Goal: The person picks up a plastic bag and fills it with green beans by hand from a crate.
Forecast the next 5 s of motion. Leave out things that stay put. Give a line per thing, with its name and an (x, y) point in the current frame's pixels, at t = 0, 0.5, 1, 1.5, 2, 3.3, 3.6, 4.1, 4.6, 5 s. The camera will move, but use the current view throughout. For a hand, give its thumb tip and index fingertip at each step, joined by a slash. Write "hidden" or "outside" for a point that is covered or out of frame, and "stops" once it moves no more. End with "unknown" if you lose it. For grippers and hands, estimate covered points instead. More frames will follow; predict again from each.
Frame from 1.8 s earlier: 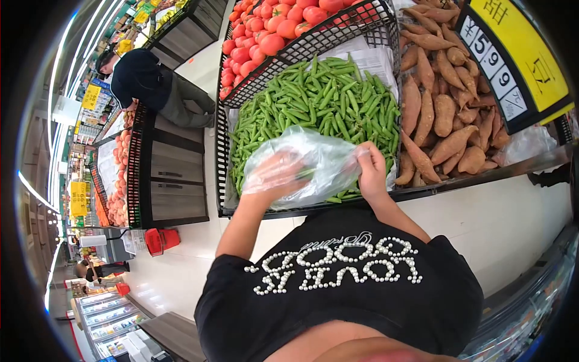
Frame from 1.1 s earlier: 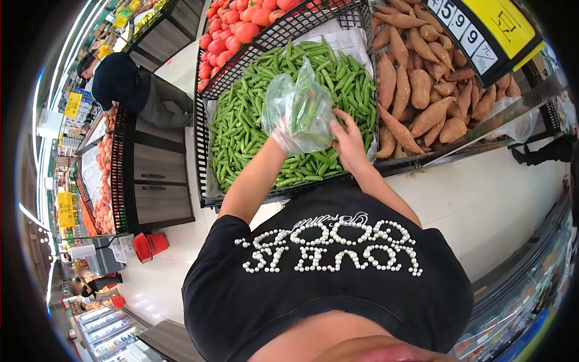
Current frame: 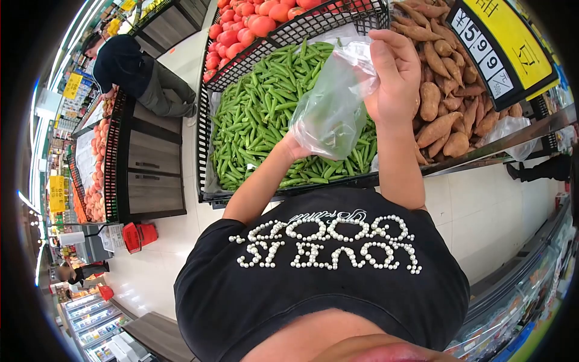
clear plastic bag: (333, 104) (338, 98) (328, 96) (341, 95) (357, 101) (307, 135) (318, 168) (323, 192) (306, 147) (304, 151)
left hand: (318, 106)/(339, 108) (307, 105)/(310, 92) (254, 100)/(286, 77) (263, 92)/(296, 83) (305, 104)/(310, 97) (273, 123)/(272, 138) (295, 175)/(295, 178) (303, 189)/(312, 180) (286, 172)/(290, 157) (294, 168)/(308, 141)
right hand: (379, 48)/(373, 36) (422, 66)/(416, 53) (436, 85)/(431, 74) (446, 90)/(443, 79) (454, 96)/(452, 85) (358, 125)/(355, 105) (345, 151)/(337, 150) (356, 194)/(360, 195) (332, 158)/(317, 118) (326, 156)/(322, 130)

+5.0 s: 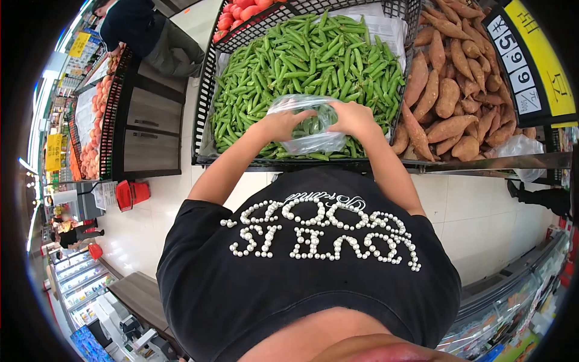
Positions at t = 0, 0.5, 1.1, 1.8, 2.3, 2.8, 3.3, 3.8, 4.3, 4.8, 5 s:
handful of green beans: hidden hidden hidden hidden hidden (380, 78) (362, 105) (323, 123) (303, 120) hidden hidden
left hand: (295, 141)/(314, 114) (312, 143)/(323, 119) (313, 126)/(318, 101) (271, 105)/(269, 105) (273, 107)/(264, 96) (281, 96)/(272, 94) (289, 90)/(286, 92) (297, 95)/(296, 92) (270, 91)/(272, 91) (262, 87)/(266, 92) (265, 88)/(268, 93)
right hand: (330, 133)/(330, 105) (335, 125)/(342, 117) (360, 100)/(372, 84) (347, 89)/(365, 66) (350, 87)/(361, 68) (373, 73)/(381, 65) (357, 84)/(353, 76) (314, 101)/(306, 108) (312, 96)/(299, 100) (324, 147)/(330, 146) (336, 163)/(344, 160)

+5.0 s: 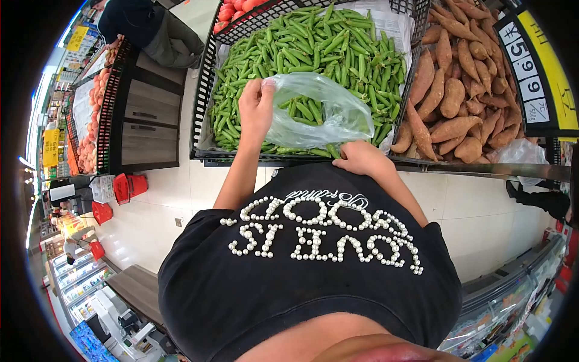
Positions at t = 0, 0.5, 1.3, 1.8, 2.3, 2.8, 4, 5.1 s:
green bean pod: (334, 151) (317, 111) hidden hidden hidden hidden hidden hidden
left hand: (268, 82)/(271, 88) (280, 79)/(282, 86) (276, 81)/(279, 84) (272, 80)/(274, 83) (276, 79)/(278, 83) (290, 95)/(276, 84) (268, 72)/(286, 88) (267, 76)/(284, 76)
right hand: (338, 161)/(347, 157) (326, 128)/(326, 119) (363, 88)/(374, 72) (362, 71)/(369, 70) (333, 111)/(339, 112) (374, 100)/(379, 95) (344, 97)/(344, 95) (354, 95)/(354, 95)

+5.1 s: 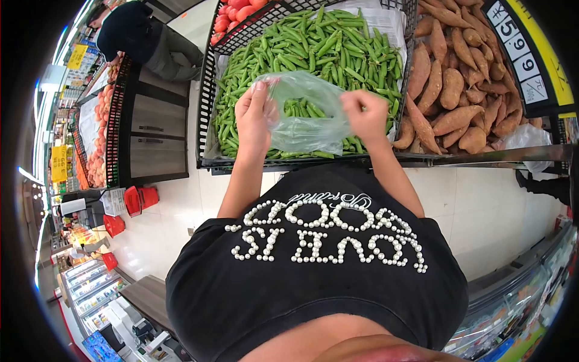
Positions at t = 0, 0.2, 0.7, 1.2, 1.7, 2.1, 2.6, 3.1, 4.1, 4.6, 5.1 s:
clear plastic bag: (306, 113) (309, 114) (311, 111) (314, 113) (315, 111) (315, 112) (312, 113) (315, 114) (297, 112) (290, 108) (285, 110)
few green beans: hidden hidden hidden hidden (386, 92) (298, 109) hidden hidden hidden hidden hidden
few green beans: hidden hidden hidden hidden hidden hidden hidden (368, 85) (286, 90) (296, 103) hidden
left hand: (260, 83)/(276, 81) (250, 87)/(268, 84) (259, 84)/(276, 82) (259, 86)/(274, 82) (266, 85)/(282, 80) (262, 84)/(277, 79) (254, 85)/(269, 79) (261, 84)/(276, 80) (254, 70)/(266, 71) (243, 72)/(260, 67) (235, 80)/(251, 73)
right hand: (348, 94)/(349, 93) (359, 100)/(362, 96) (395, 90)/(397, 82) (355, 82)/(361, 75) (389, 85)/(386, 74) (297, 109)/(298, 97) (362, 86)/(376, 63) (366, 89)/(371, 77) (286, 102)/(291, 96) (298, 134)/(294, 123) (313, 119)/(320, 100)

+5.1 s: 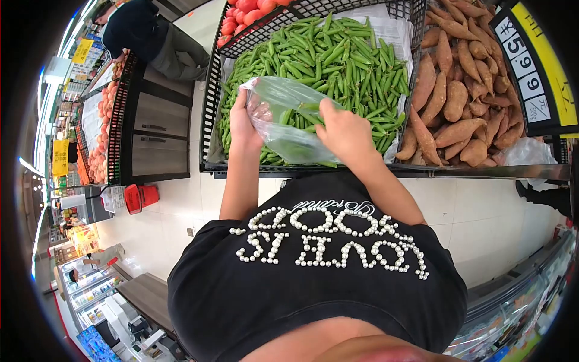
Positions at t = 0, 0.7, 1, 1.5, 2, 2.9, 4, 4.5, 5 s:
clear plastic bag: (291, 120) (300, 119) (334, 122) (324, 113) (328, 125) (333, 122) (307, 119) stops
handful of green beans: hidden hidden hidden hidden hidden (402, 96) (320, 111) hidden hidden
left hand: (242, 87)/(258, 81) (245, 89)/(260, 93) (277, 95)/(298, 95) (263, 92)/(274, 90) (271, 101)/(287, 93) (294, 97)/(299, 83) (265, 92)/(265, 78) stops
right hand: (318, 130)/(326, 111) (334, 111)/(349, 107) (399, 104)/(409, 101) (368, 111)/(372, 103) (358, 151)/(358, 130) (404, 87)/(414, 70) (335, 96)/(333, 88) (314, 127)/(306, 107) (327, 167)/(326, 161)

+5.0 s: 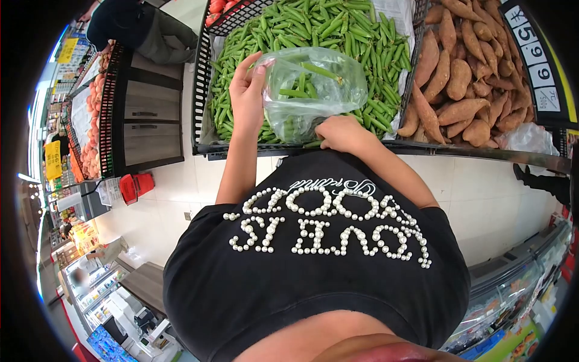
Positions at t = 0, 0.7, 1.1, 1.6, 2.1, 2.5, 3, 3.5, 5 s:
clear plastic bag: (310, 93) (312, 95) (314, 94) (316, 96) (312, 97) (311, 76) (308, 92) (294, 103) (314, 105)
green bean pod: (313, 144) (314, 144) (315, 144) (356, 99) hidden hidden hidden hidden hidden
left hand: (261, 68)/(260, 55) (264, 72)/(265, 59) (272, 73)/(267, 55) (279, 71)/(275, 53) (267, 69)/(269, 64) (229, 65)/(242, 70) (229, 89)/(224, 87) (294, 125)/(313, 83) (322, 14)/outside
right hand: (326, 143)/(326, 137) (330, 141)/(323, 135) (329, 146)/(324, 137) (358, 108)/(351, 96) (359, 81)/(366, 87) (390, 39)/(375, 59) (358, 83)/(370, 70) (339, 95)/(328, 63) (350, 93)/(375, 65)

